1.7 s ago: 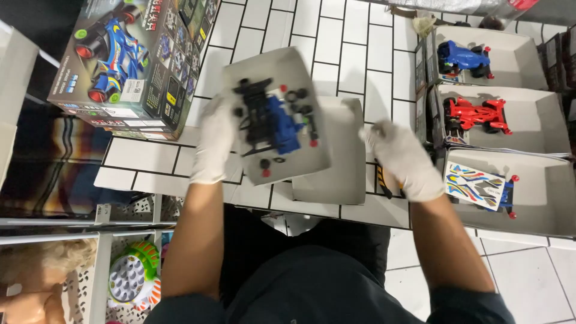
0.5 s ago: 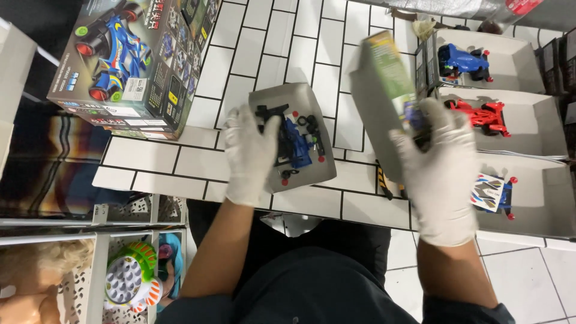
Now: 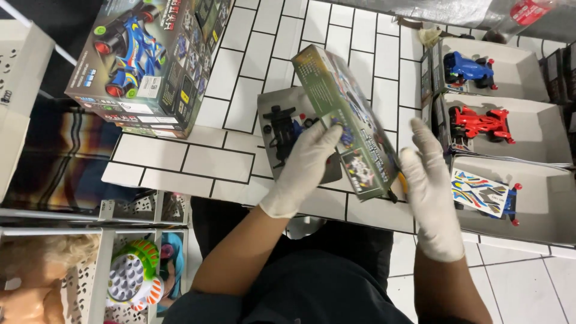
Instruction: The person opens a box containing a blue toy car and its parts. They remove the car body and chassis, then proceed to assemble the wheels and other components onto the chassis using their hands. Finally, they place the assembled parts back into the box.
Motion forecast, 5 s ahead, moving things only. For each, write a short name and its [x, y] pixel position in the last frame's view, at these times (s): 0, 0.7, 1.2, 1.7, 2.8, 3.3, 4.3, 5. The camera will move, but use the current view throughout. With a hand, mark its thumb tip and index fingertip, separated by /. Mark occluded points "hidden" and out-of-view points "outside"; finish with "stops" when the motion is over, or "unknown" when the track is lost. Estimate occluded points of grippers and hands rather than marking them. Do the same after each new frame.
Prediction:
gray cardboard tray with disassembled car parts: [288, 135] [290, 148] [305, 175] [317, 179] hidden hidden hidden hidden
printed box lid with white race car: [347, 121] [333, 112] [302, 125] [300, 131] [312, 132] [314, 132] [316, 126] [319, 123]
left hand: [343, 129]/[353, 123] [302, 203]/[262, 160] [297, 192]/[276, 158] [299, 194]/[278, 181] [299, 189]/[284, 160] [305, 192]/[288, 163] [335, 165]/[354, 150] [334, 166]/[355, 152]
right hand: [403, 153]/[413, 123] [366, 121]/[359, 128] [343, 122]/[340, 128] [335, 136]/[334, 135] [342, 163]/[353, 154] [345, 160]/[351, 159] [343, 177]/[346, 172] [344, 176]/[349, 168]

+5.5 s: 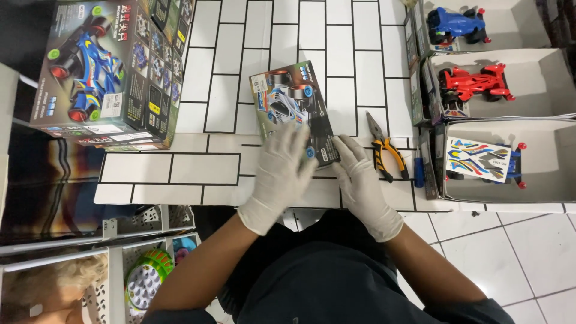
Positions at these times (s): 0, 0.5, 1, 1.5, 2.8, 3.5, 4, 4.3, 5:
printed box lid with white race car: [293, 115] [293, 118] [292, 121] [227, 101] [55, 48] [67, 48] stops
gray cardboard tray with sticker sheet: [486, 25] [486, 25] [486, 25] [486, 25] [486, 25] [486, 25] [486, 25] [486, 16] outside
blue toy car body: [456, 24] [456, 24] [456, 24] [456, 24] [456, 24] [456, 24] [456, 24] [456, 18] outside
black toy car chassis: hidden hidden hidden [455, 30] [455, 30] [455, 30] [455, 30] [459, 23] outside
left hand: [316, 160]/[309, 124] [295, 148]/[278, 116] [275, 149]/[248, 129] [203, 147]/[185, 130] outside/[5, 88] outside unknown
right hand: [334, 164]/[333, 136] [326, 159]/[332, 132] [326, 159]/[336, 132] [277, 155]/[278, 130] [110, 115]/[110, 80] [170, 134]/[163, 100] [394, 125]/[389, 113] [421, 55]/[436, 50] [416, 41]/[419, 27]

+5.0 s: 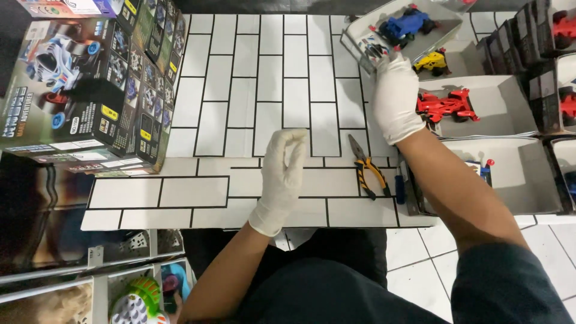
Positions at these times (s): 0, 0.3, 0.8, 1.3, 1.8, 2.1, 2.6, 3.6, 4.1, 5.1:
gray cardboard tray with sticker sheet: [402, 32] [331, 80] [293, 149] stops
blue toy car body: [404, 25] [331, 65] [288, 166] [287, 156] stops
black toy car chassis: [405, 30] [331, 69] [287, 170] [287, 157] stops
left hand: [301, 142]/[307, 135] [268, 126]/[261, 114] [270, 164]/[259, 145] [294, 164]/[282, 162] [303, 176]/[286, 156] [302, 175]/[286, 155] [302, 175]/[284, 151] [300, 174]/[282, 152] [301, 175]/[282, 153] [303, 179]/[283, 153]
right hand: [386, 73]/[387, 61] [336, 143]/[340, 143] [318, 206]/[318, 198] [307, 145]/[315, 144] [306, 137]/[313, 137] [311, 131]/[311, 129] [307, 134]/[306, 130] [298, 153]/[300, 149] [302, 156]/[300, 151] [295, 134]/[294, 130]

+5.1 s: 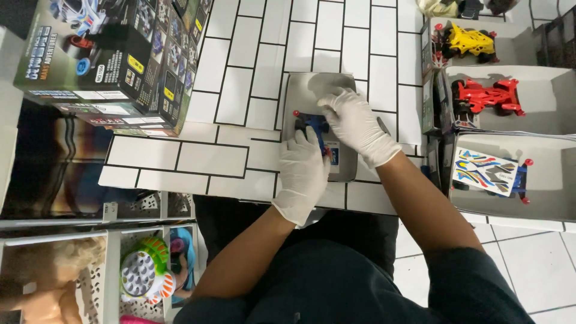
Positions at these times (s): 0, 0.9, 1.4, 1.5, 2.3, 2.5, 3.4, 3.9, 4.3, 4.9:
blue toy car body: [316, 131] [312, 132] [313, 131] [314, 131] [317, 138] [321, 135] [335, 120] [322, 129] [318, 129] [313, 122]
black toy car chassis: [311, 131] [308, 131] [308, 130] [310, 129] [315, 144] [320, 141] [331, 126] [320, 134] [316, 133] [312, 126]
left hand: [327, 159]/[309, 130] [322, 163]/[307, 131] [327, 156]/[307, 128] [332, 153]/[308, 127] [330, 130]/[326, 112] [332, 119]/[326, 100] [299, 83]/[278, 80] [333, 128]/[320, 124] [322, 125]/[312, 125] [332, 107]/[303, 115]
right hand: [323, 111]/[322, 107] [295, 107]/[303, 100] [295, 102]/[298, 94] [308, 101]/[310, 90] [342, 156]/[342, 145] [343, 153]/[345, 134] [351, 128]/[337, 136] [345, 150]/[341, 135] [350, 145]/[354, 134] [337, 159]/[337, 146]

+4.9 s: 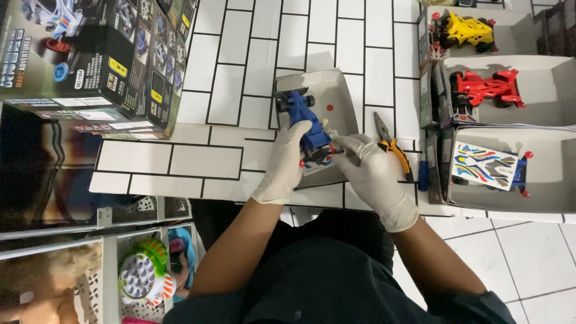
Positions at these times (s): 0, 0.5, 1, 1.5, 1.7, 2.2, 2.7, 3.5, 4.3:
blue toy car body: [307, 122] [313, 119] [312, 116] [304, 113] [313, 117] [325, 119] [322, 120] [317, 115] [307, 116]
black toy car chassis: [306, 127] [310, 124] [308, 122] [299, 117] [309, 123] [311, 121] [310, 125] [304, 121] [299, 121]
left hand: [326, 108]/[296, 115] [318, 114]/[299, 106] [329, 106]/[302, 106] [322, 104]/[295, 95] [323, 106]/[303, 100] [321, 105]/[309, 103] [305, 109]/[309, 106] [314, 107]/[301, 99] [317, 111]/[294, 113]
right hand: [333, 159]/[333, 145] [318, 159]/[324, 154] [327, 153]/[323, 149] [333, 153]/[339, 153] [342, 144]/[355, 119] [327, 145]/[339, 123] [347, 135]/[349, 120] [324, 141]/[332, 142] [331, 138]/[335, 139]

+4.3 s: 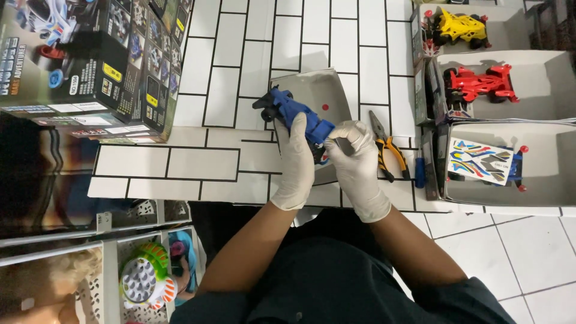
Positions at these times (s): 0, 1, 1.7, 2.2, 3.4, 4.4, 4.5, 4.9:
blue toy car body: [301, 116] [309, 123] [344, 120] [360, 118] [314, 125] [307, 124] [306, 123] [304, 120]
black toy car chassis: [293, 121] [300, 128] [300, 116] [322, 107] [280, 115] stops
left hand: [310, 111]/[289, 114] [302, 98]/[293, 103] [305, 134]/[300, 118] [308, 129]/[332, 94] [322, 140]/[314, 121] [314, 134]/[315, 142] stops
right hand: [325, 138]/[329, 139] [313, 152]/[323, 125] [364, 130]/[363, 125] [378, 130]/[379, 122] [314, 157]/[317, 147] [318, 153]/[314, 147] [318, 153]/[313, 147] [312, 154]/[313, 137]

